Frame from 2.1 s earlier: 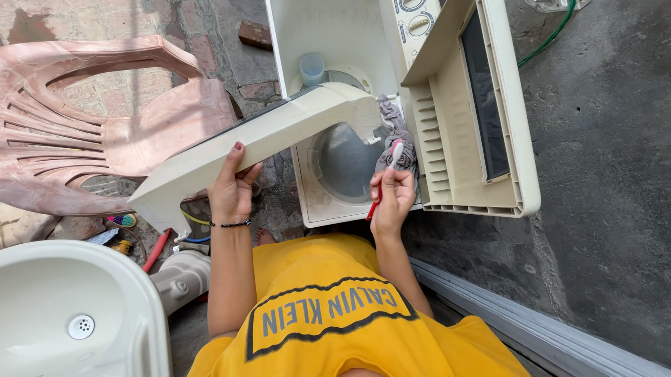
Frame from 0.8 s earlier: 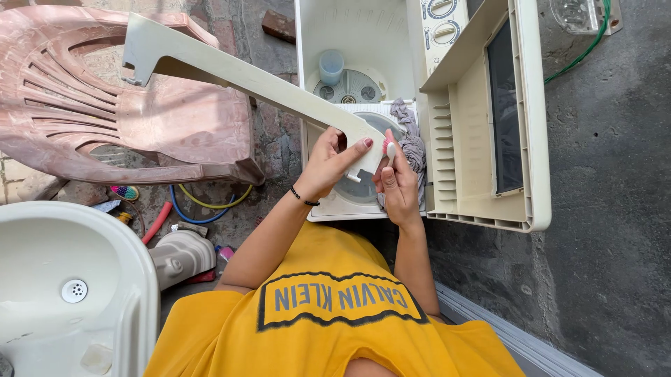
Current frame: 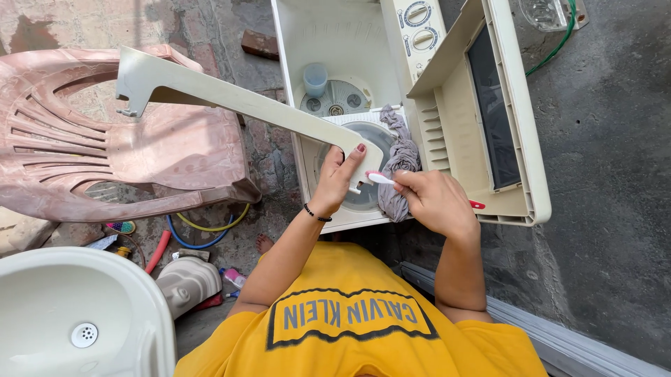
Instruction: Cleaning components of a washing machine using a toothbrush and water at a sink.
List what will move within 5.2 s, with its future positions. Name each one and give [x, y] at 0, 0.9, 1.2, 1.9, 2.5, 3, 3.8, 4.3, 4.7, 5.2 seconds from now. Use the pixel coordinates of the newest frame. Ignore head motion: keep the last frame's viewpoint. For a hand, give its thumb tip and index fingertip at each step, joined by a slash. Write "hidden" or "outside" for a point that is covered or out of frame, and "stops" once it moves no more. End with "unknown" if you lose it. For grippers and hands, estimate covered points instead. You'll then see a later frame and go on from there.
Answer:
cream plastic washing machine lid: [254, 107] [252, 107] [253, 105] [291, 89] [289, 102] [261, 173] [264, 172] [269, 165] stops
red and white toothbrush: [421, 191] [381, 206] [370, 204] [391, 211] [397, 199] [395, 195] [384, 165] [402, 160] [398, 162] [399, 166]
left hand: [359, 147]/[363, 148] [357, 156]/[363, 173] [354, 158]/[360, 172] [378, 152]/[384, 157] [401, 139]/[405, 148] [364, 140]/[368, 146] [377, 118]/[373, 117] [381, 120]/[374, 116] [381, 121]/[374, 120] [382, 125]/[375, 127]
right hand: [393, 188]/[395, 187] [371, 203]/[382, 217] [361, 203]/[377, 221] [381, 209]/[384, 225] [391, 193]/[391, 199] [394, 195]/[383, 197] [381, 166]/[385, 168] [397, 158]/[397, 165] [393, 160]/[396, 167] [398, 166]/[398, 172]

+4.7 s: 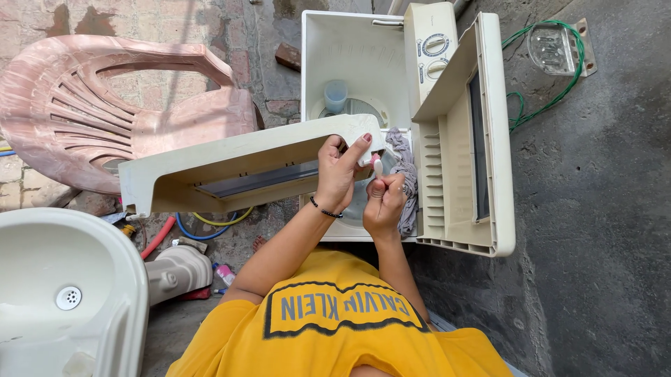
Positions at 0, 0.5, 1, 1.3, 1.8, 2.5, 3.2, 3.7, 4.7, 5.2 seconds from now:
cream plastic washing machine lid: [250, 162] [249, 165] [268, 135] [314, 129] [296, 184] [284, 111] [281, 104] [276, 105] [276, 115] [281, 123]
red and white toothbrush: [380, 180] [378, 184] [394, 183] [404, 175] [391, 174] [365, 216] [393, 198] [386, 204] [382, 204] [382, 190]
left hand: [364, 138]/[359, 136] [364, 141]/[358, 143] [378, 160]/[370, 161] [381, 166]/[382, 163] [363, 156]/[369, 172] [387, 181]/[387, 185] [364, 198]/[357, 159] [353, 207]/[354, 167] [342, 216]/[347, 182] [326, 202]/[340, 178]
right hand: [374, 178]/[377, 185] [376, 184]/[378, 190] [391, 182]/[393, 187] [404, 168]/[401, 174] [381, 169]/[377, 171] [360, 212]/[353, 212] [381, 189]/[386, 191] [368, 189]/[376, 191] [353, 194]/[363, 197] [346, 188]/[363, 171]

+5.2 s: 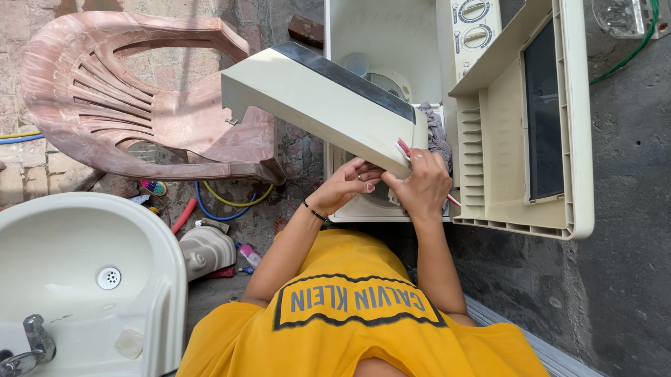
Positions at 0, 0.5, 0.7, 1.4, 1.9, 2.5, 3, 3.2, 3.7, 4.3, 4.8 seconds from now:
cream plastic washing machine lid: [323, 105] [362, 119] [376, 122] [383, 122] [382, 122] [386, 121] [386, 121] [385, 121] [379, 124] [395, 121] [395, 121]
red and white toothbrush: [428, 173] [416, 183] [391, 179] [383, 170] [418, 168] [427, 166] [432, 163] [414, 161] [434, 161] [389, 172] [396, 168]
left hand: [370, 185]/[382, 161] [312, 128]/[358, 129] [317, 133]/[376, 137] [330, 137]/[382, 151] [332, 133]/[389, 142] [328, 135]/[389, 141] [335, 137]/[394, 141] [331, 136]/[391, 142] [337, 138]/[385, 141] [318, 127]/[371, 126] [320, 136]/[364, 145]
right hand: [390, 171]/[408, 154] [409, 176]/[409, 159] [394, 177]/[393, 168] [391, 162]/[390, 173] [415, 161]/[413, 174] [433, 160]/[428, 171] [437, 157]/[431, 167] [418, 155]/[416, 167] [443, 145]/[438, 152] [392, 168]/[398, 150] [384, 171]/[387, 175]

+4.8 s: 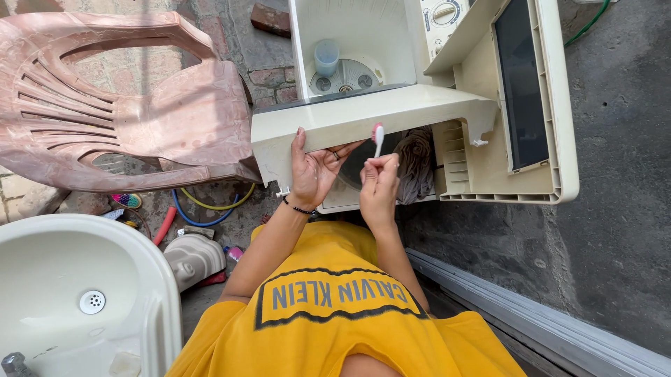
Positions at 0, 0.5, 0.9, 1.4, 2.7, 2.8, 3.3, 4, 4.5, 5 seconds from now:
cream plastic washing machine lid: [370, 111] [370, 114] [370, 117] [368, 116] [361, 121] [360, 121] [362, 122] [363, 118] [355, 123] [356, 122]
red and white toothbrush: [375, 159] [389, 162] [372, 154] [363, 165] [423, 144] [426, 143] [399, 149] [366, 147] [368, 159] [328, 157]
left hand: [296, 133]/[342, 138] [297, 130]/[348, 125] [300, 132]/[349, 129] [299, 133]/[352, 129] [290, 133]/[347, 125] [288, 134]/[347, 127] [286, 133]/[345, 128] [265, 144]/[336, 144] [264, 151]/[324, 150] [262, 144]/[322, 151]
right hand: [364, 162]/[368, 167] [372, 168]/[375, 166] [365, 160]/[369, 160] [360, 168]/[362, 167] [403, 139]/[407, 138] [402, 139]/[411, 138] [383, 144]/[394, 149] [351, 146]/[356, 149] [341, 150]/[348, 157] [313, 151]/[317, 156]

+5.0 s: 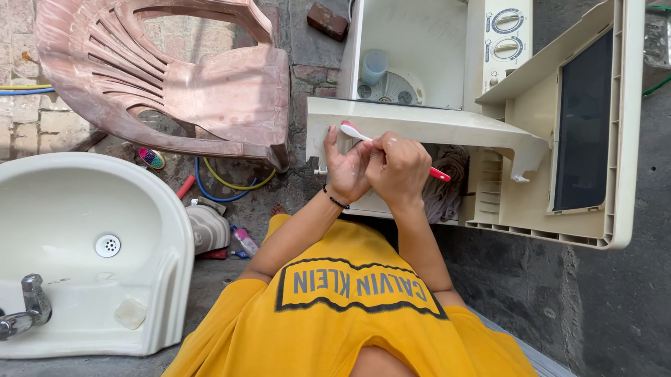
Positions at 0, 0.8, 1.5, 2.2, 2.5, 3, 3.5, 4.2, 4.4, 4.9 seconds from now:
cream plastic washing machine lid: [425, 126] [417, 129] [420, 132] [421, 128] [416, 127] [406, 121] [409, 122] [405, 118] stops
red and white toothbrush: [395, 152] [378, 136] [372, 134] [358, 137] [364, 123] [378, 121] [373, 134] [367, 158] [372, 154] [358, 135]
left hand: [327, 127]/[384, 146] [348, 158]/[384, 131] [354, 172]/[385, 135] [359, 179]/[366, 133] [356, 180]/[355, 133] [347, 174]/[344, 114] [367, 180]/[363, 133] [380, 177]/[364, 131] [378, 178]/[366, 137] [372, 179]/[355, 134]
right hand: [382, 143]/[386, 148] [359, 128]/[361, 131] [356, 129]/[357, 130] [337, 132]/[337, 130] [334, 125]/[337, 124] [346, 117]/[352, 117] [348, 138]/[350, 131] [343, 153]/[354, 148] [346, 151]/[355, 148] [330, 137]/[335, 137]

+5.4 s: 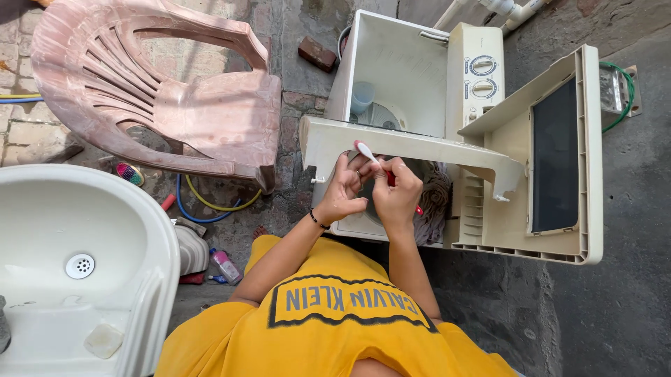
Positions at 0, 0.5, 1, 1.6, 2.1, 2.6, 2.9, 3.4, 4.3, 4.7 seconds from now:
cream plastic washing machine lid: [411, 147] [418, 144] [419, 141] [425, 141] [429, 138] [426, 141] [428, 148] [413, 145] [411, 141] [397, 139]
red and white toothbrush: [388, 177] [447, 187] [481, 194] [397, 180] [441, 178] [469, 185] [436, 179] [460, 183] [466, 188] [468, 191]
left hand: [367, 201]/[360, 150] [366, 198]/[361, 156] [366, 193]/[359, 149] [368, 190]/[361, 155] [366, 190]/[364, 141] [367, 194]/[363, 156] [367, 192]/[360, 165] [355, 182]/[344, 161] [355, 172]/[352, 156] [338, 153]/[341, 148]
right hand: [378, 161]/[385, 167] [436, 172]/[439, 178] [477, 179]/[475, 187] [402, 165]/[405, 172] [437, 165]/[439, 172] [463, 163]/[467, 167] [436, 166]/[439, 174] [450, 169]/[451, 176] [468, 177]/[465, 187] [470, 179]/[468, 189]

